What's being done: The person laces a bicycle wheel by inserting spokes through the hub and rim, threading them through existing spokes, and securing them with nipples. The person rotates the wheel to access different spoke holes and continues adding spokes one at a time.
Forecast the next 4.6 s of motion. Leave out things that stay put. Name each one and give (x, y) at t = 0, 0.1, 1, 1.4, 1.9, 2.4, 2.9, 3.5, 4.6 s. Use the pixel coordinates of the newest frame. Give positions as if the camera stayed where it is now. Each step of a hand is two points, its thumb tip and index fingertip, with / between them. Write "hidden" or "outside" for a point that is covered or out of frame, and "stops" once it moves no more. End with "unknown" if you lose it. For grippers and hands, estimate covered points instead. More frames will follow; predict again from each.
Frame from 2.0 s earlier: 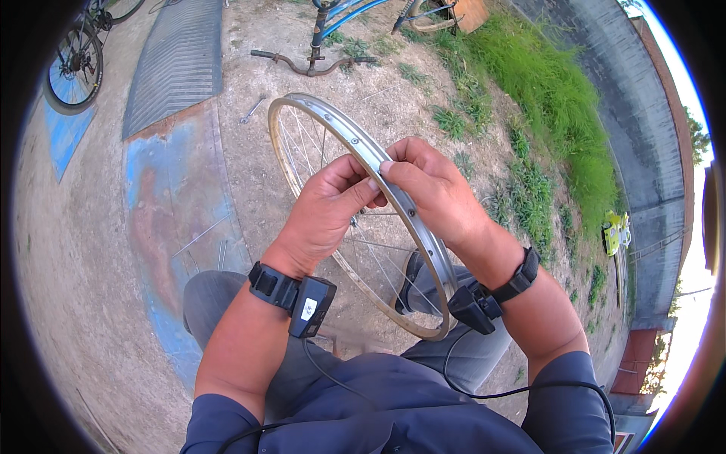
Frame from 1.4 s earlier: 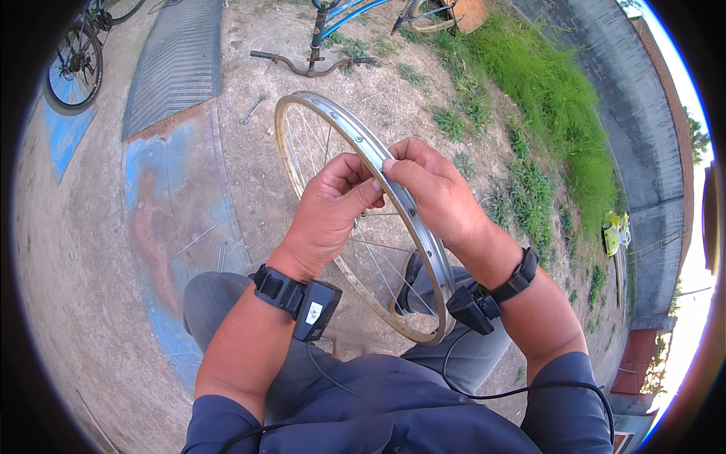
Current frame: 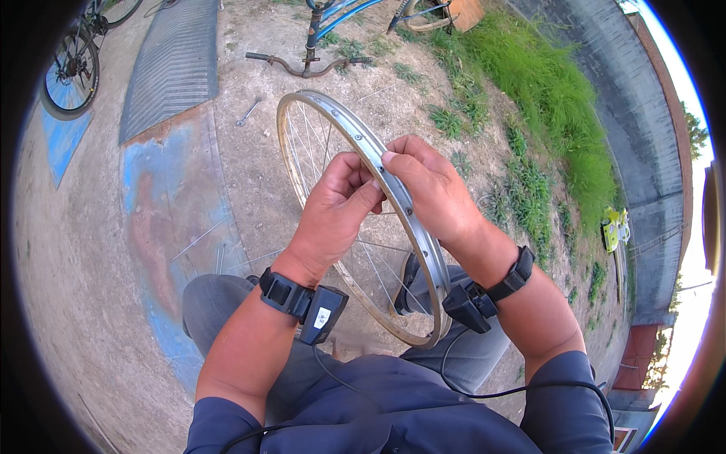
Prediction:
left hand: (376, 175)/(385, 167) (375, 174)/(384, 167) (375, 174)/(382, 165) (375, 173)/(383, 168) (375, 174)/(381, 164) (374, 173)/(383, 170) (353, 152)/(366, 151) (322, 160)/(320, 151) (394, 235)/(395, 223)
right hand: (386, 152)/(377, 163) (385, 153)/(376, 163) (386, 151)/(377, 161) (385, 151)/(377, 162) (385, 150)/(376, 160) (385, 150)/(377, 159) (406, 194)/(397, 185) (419, 233)/(395, 243) (412, 241)/(408, 211)

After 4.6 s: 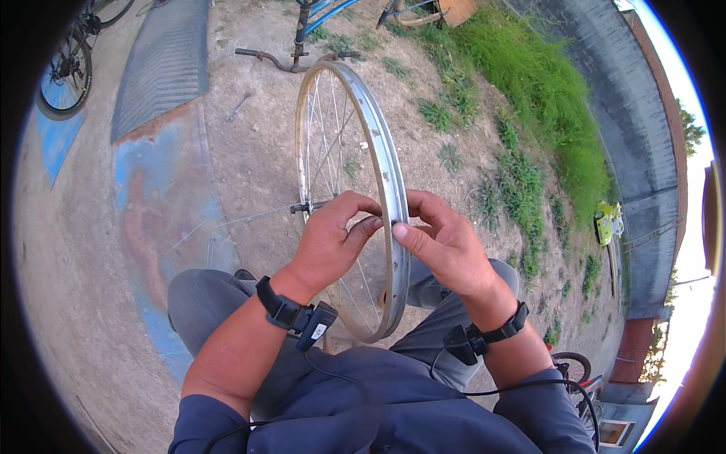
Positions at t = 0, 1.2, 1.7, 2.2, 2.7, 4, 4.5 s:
thin metal spoke: (256, 216) (256, 216) (256, 216) (256, 216) (256, 216) (256, 216) (269, 207)
left hand: (377, 223)/(378, 211) (389, 223)/(394, 212) (389, 224)/(386, 211) (385, 223)/(390, 207) (387, 220)/(396, 206) (251, 134)/(260, 124) (261, 204)/(264, 209)
right hand: (393, 227)/(389, 198) (395, 238)/(399, 198) (393, 239)/(395, 198) (394, 236)/(394, 195) (396, 237)/(397, 193) (406, 210)/(403, 180) (411, 194)/(400, 172)

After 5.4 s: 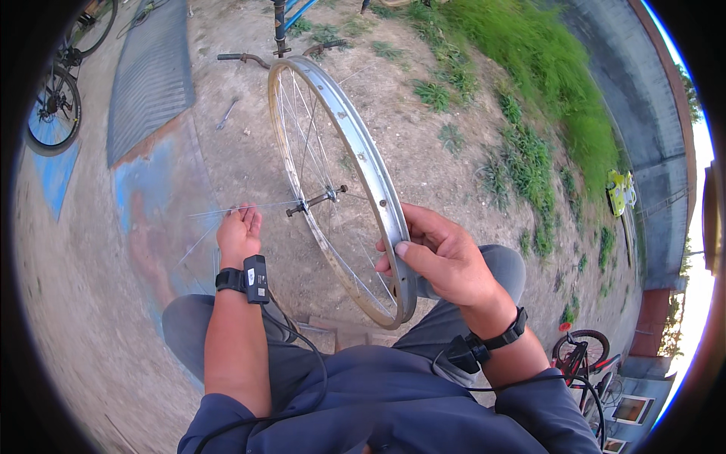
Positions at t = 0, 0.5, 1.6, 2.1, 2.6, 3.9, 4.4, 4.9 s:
thin metal spoke: (240, 209) (261, 200) (362, 209) (367, 240) (373, 246) (370, 222) stops
left hand: (233, 209)/(237, 205) (253, 189)/(258, 187) (354, 220)/(364, 205) (383, 258)/(387, 242) (392, 269)/(397, 256) (385, 235)/(387, 222) (378, 232)/(384, 218) (376, 232)/(383, 218)
right hand: (397, 246)/(379, 203) (391, 238)/(378, 223) (406, 210)/(398, 215) (450, 214)/(441, 219) (452, 209)/(441, 208) (445, 218)/(433, 219) (437, 223)/(424, 225) (440, 218)/(431, 223)

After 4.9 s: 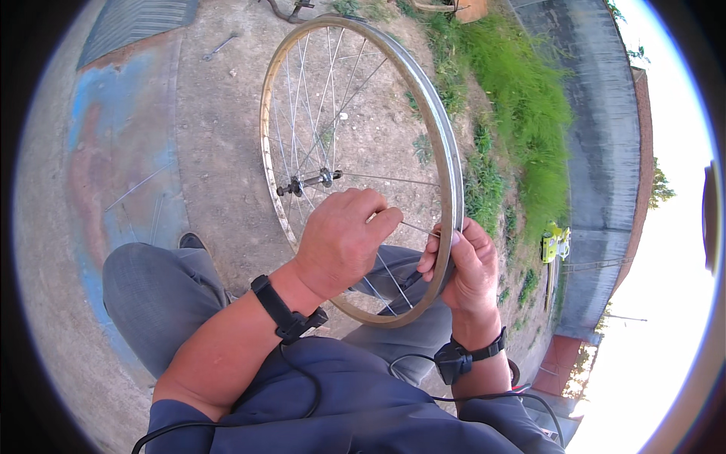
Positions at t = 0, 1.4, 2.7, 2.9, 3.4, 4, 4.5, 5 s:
thin metal spoke: (375, 215) (387, 204) (406, 207) (406, 207) (351, 193) stops
left hand: (379, 228)/(393, 217) (391, 218)/(399, 210) (390, 215)/(401, 204) (391, 214)/(399, 203) (427, 230)/(433, 216) (428, 229)/(433, 218) (431, 235)/(432, 222) (431, 235)/(434, 223)
right hand: (450, 233)/(436, 234) (461, 223)/(446, 215) (459, 224)/(463, 211) (448, 232)/(464, 214) (432, 260)/(449, 228) (418, 259)/(447, 227) stops

